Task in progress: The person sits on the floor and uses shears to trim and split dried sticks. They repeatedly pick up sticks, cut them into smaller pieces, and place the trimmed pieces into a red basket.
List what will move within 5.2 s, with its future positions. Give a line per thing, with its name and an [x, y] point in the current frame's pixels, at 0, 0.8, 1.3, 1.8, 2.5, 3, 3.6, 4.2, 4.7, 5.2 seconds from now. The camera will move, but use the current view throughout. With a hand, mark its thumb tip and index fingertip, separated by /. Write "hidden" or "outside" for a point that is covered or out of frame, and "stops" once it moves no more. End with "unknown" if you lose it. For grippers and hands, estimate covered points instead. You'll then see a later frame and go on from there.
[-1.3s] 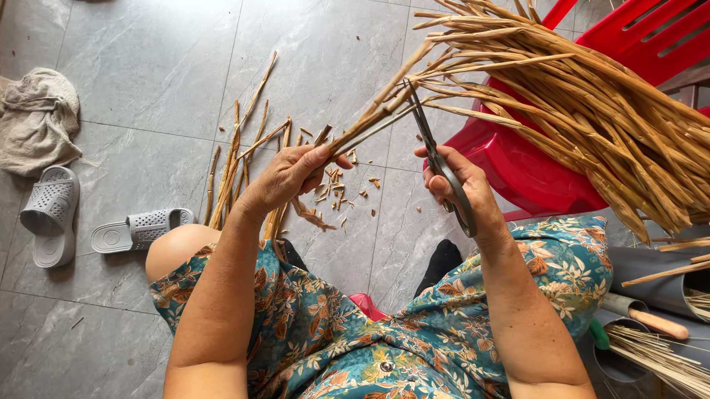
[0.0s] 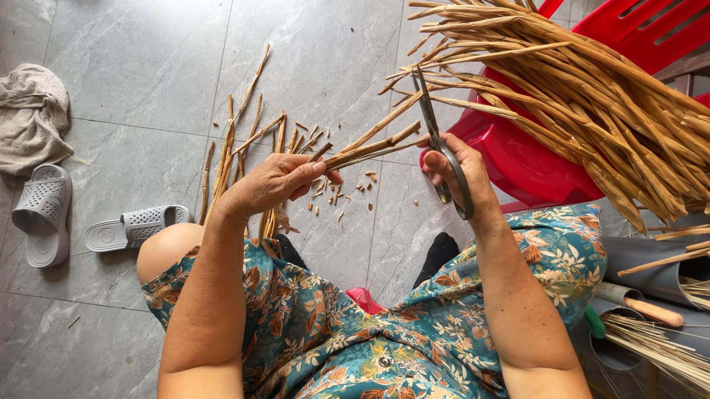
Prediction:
dark metal shears: [437, 147] [384, 165] [410, 156] [394, 160] [367, 187] [425, 147] [675, 30] [616, 90] [569, 137] [517, 130]
small bunch of dried sticks: [338, 158] [344, 118] [355, 117] [356, 130] [319, 132] [348, 116] [602, 6] hidden hidden hidden
loose bunch of long dried sticks: [225, 166] [225, 166] [225, 166] [225, 166] [225, 166] [225, 166] [225, 166] [225, 166] [187, 238] [197, 217]
left hand: [322, 165]/[337, 182] [348, 117]/[364, 126] [356, 124]/[347, 135] [358, 139]/[344, 147] [276, 80]/[304, 84] [232, 57]/[258, 60] outside [198, 155]/[197, 152] [222, 238]/[207, 233] [232, 228]/[216, 218]
right hand: [427, 156]/[420, 149] [359, 183]/[373, 148] [386, 180]/[403, 143] [378, 181]/[391, 158] [343, 200]/[346, 169] [426, 164]/[432, 128] [669, 55]/[703, 24] unknown

